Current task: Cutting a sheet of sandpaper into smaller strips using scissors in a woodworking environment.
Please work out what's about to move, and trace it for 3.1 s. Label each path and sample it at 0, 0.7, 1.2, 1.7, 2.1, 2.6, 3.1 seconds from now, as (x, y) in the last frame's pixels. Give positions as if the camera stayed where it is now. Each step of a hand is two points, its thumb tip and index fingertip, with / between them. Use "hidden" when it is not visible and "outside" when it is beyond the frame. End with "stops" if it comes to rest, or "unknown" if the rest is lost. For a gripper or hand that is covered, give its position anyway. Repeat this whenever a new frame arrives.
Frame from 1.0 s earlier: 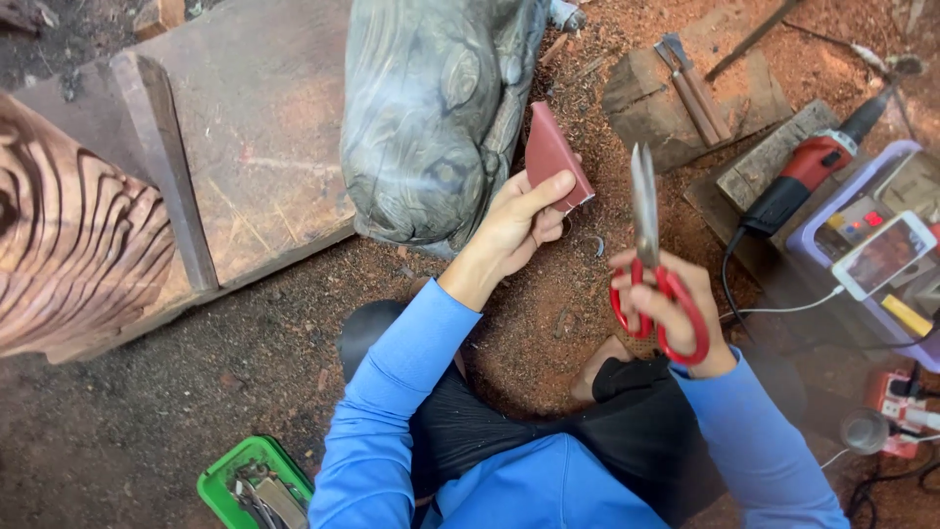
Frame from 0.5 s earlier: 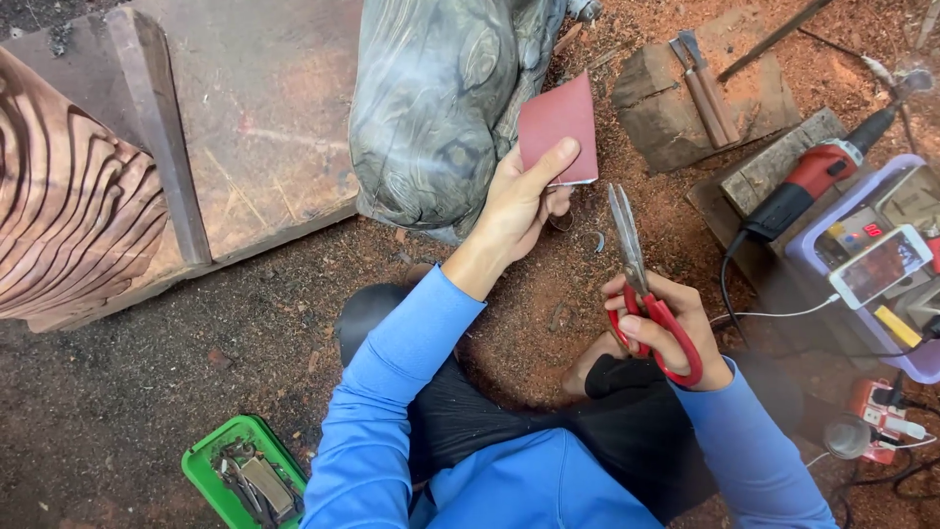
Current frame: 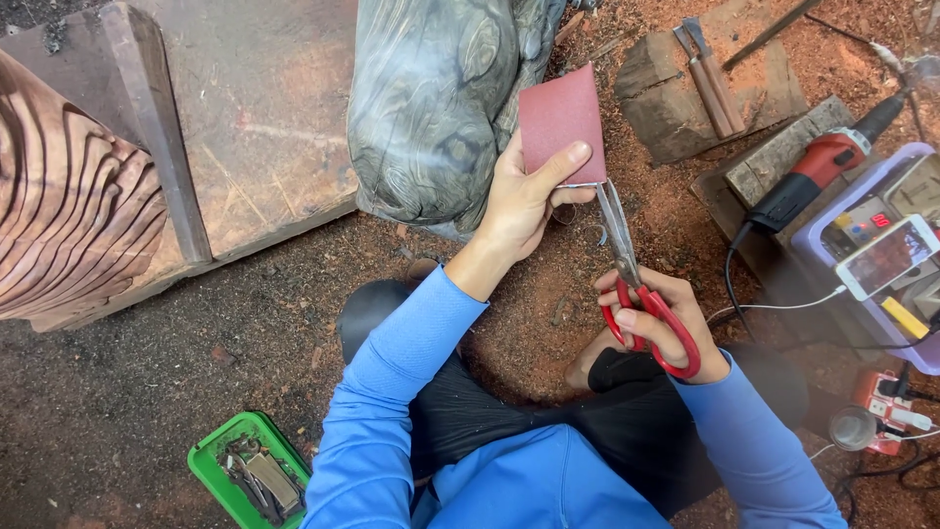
folded reddish-brown sandpaper: (561, 125) (561, 134) (558, 135) (541, 129) (624, 198) (643, 230) (633, 234)
red-handled scissors: (629, 275) (630, 273) (629, 278) (626, 281) (703, 215) (687, 253) (676, 256)
left hand: (581, 148)/(567, 125) (593, 161)/(581, 143) (588, 162)/(582, 148) (576, 158)/(565, 137) (638, 236)/(628, 223) (630, 267)/(617, 276) (626, 277)/(614, 291)
right hand: (622, 311)/(602, 285) (621, 322)/(597, 290) (623, 335)/(597, 300) (612, 332)/(595, 287) (636, 248)/(662, 216) (641, 267)/(638, 267) (635, 269)/(634, 266)

